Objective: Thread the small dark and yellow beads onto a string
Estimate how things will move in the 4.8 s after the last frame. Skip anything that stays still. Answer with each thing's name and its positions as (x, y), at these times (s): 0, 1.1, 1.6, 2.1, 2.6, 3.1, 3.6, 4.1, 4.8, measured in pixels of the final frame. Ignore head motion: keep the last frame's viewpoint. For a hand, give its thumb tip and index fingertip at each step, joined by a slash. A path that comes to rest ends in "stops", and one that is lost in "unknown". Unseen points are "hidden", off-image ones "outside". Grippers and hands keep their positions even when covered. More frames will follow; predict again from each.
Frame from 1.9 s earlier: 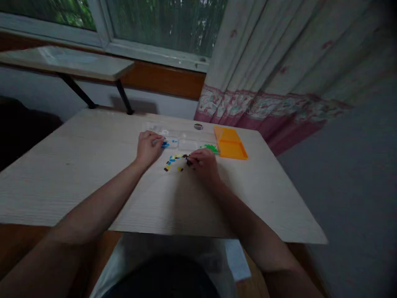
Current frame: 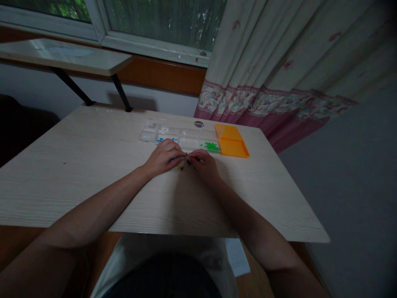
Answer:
small blue bead: (187, 156) (171, 144) (168, 140) hidden hidden hidden hidden hidden hidden
left hand: (183, 159)/(187, 156) (172, 144)/(172, 143) (167, 141)/(167, 140) (167, 140)/(167, 139) (167, 139)/(166, 139) (167, 140)/(166, 139) (165, 139)/(165, 138) (160, 136)/(161, 134) (183, 158)/(186, 153)
right hand: (188, 157)/(187, 159) (186, 159)/(183, 155) (178, 168)/(175, 157) (187, 163)/(183, 161) (189, 163)/(186, 163) (188, 165)/(186, 163) (190, 163)/(186, 163) (190, 159)/(188, 160) (190, 156)/(188, 158)

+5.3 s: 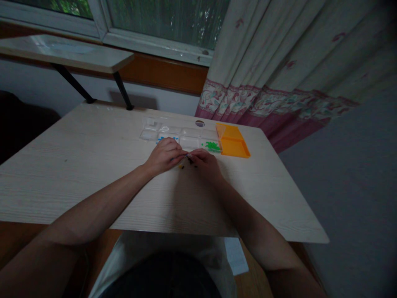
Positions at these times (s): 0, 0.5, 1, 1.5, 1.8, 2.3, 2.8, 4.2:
small blue bead: (188, 154) (187, 154) (174, 141) hidden hidden hidden hidden hidden
left hand: (184, 157)/(188, 154) (184, 157)/(187, 154) (174, 142)/(174, 141) (164, 136)/(163, 134) (161, 135)/(162, 133) (162, 136)/(162, 135) (159, 136)/(160, 135) (184, 159)/(187, 156)
right hand: (190, 155)/(188, 158) (191, 154)/(188, 157) (190, 160)/(185, 154) (188, 163)/(183, 159) (189, 163)/(186, 159) (189, 163)/(187, 162) (190, 160)/(187, 160) (191, 157)/(189, 158)

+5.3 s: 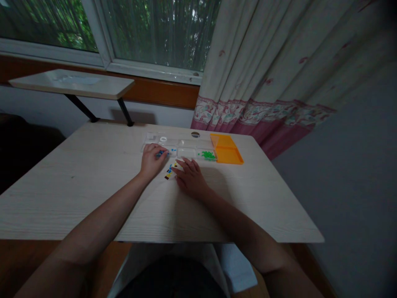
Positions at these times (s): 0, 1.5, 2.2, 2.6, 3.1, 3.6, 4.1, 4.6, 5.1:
small blue bead: hidden (176, 172) (183, 170) hidden hidden hidden hidden (185, 166) (183, 167)
left hand: (168, 152)/(167, 152) (165, 150)/(164, 151) (162, 149)/(162, 150) (163, 150)/(163, 151) (159, 149)/(159, 149) (155, 147)/(156, 144) (175, 161)/(178, 157) (182, 171)/(186, 166) (183, 171)/(184, 168)
right hand: (178, 179)/(172, 169) (178, 179)/(175, 172) (186, 173)/(184, 169) (185, 173)/(182, 172) (186, 174)/(185, 173) (186, 174)/(185, 174) (187, 168)/(187, 169) stops

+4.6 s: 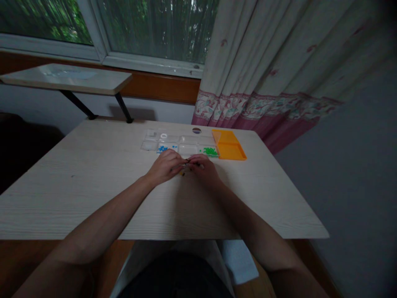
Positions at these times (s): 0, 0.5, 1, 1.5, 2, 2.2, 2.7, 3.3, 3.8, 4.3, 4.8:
small blue bead: (187, 162) (185, 164) (184, 165) (174, 153) (166, 147) hidden hidden hidden hidden hidden hidden
left hand: (184, 167)/(188, 162) (185, 168)/(186, 165) (183, 168)/(183, 165) (174, 154)/(173, 153) (165, 147)/(164, 146) stops
right hand: (188, 164)/(188, 165) (188, 165)/(187, 166) (188, 165)/(185, 165) (183, 171)/(180, 163) (175, 182)/(171, 171) (178, 177)/(176, 167) (185, 171)/(180, 167) (185, 171)/(182, 169) (183, 171)/(180, 170) (184, 170)/(182, 170) (186, 169)/(183, 168)

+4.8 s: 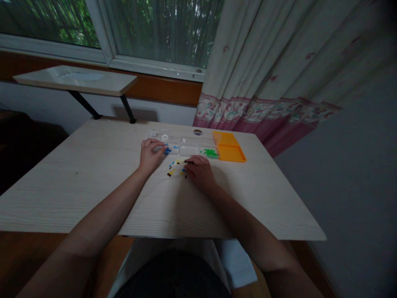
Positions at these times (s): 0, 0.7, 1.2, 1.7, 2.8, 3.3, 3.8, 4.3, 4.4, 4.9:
small blue bead: (184, 170) hidden hidden hidden (186, 164) (185, 163) (176, 154) (170, 150) hidden hidden
left hand: (166, 147)/(165, 146) (166, 147)/(165, 146) (161, 145)/(160, 144) (162, 146)/(163, 143) (185, 166)/(188, 162) (184, 165)/(186, 161) (177, 155)/(175, 153) (169, 149)/(167, 148) stops
right hand: (187, 169)/(184, 168) (187, 171)/(183, 170) (189, 168)/(186, 166) (190, 166)/(188, 165) (189, 164)/(187, 165) (189, 165)/(185, 164) (190, 164)/(184, 160) (178, 175)/(177, 163) (176, 177)/(176, 164) (174, 177)/(174, 162)

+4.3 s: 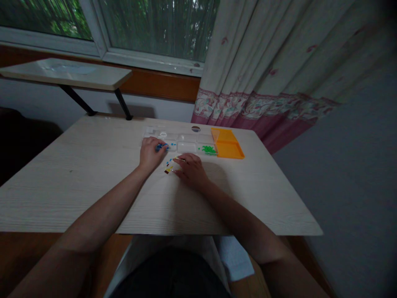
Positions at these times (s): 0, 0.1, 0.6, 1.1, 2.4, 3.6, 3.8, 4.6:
left hand: (167, 146)/(164, 145) (167, 146)/(165, 145) (167, 146)/(165, 145) (167, 146)/(166, 145) (165, 146)/(163, 145) (164, 147)/(166, 143) (177, 158)/(180, 153) (180, 160)/(183, 155)
right hand: (175, 172)/(174, 160) (174, 174)/(173, 161) (172, 174)/(171, 160) (172, 173)/(171, 162) (188, 163)/(185, 164) (186, 160)/(185, 161) (186, 158)/(185, 160) (184, 157)/(180, 159)

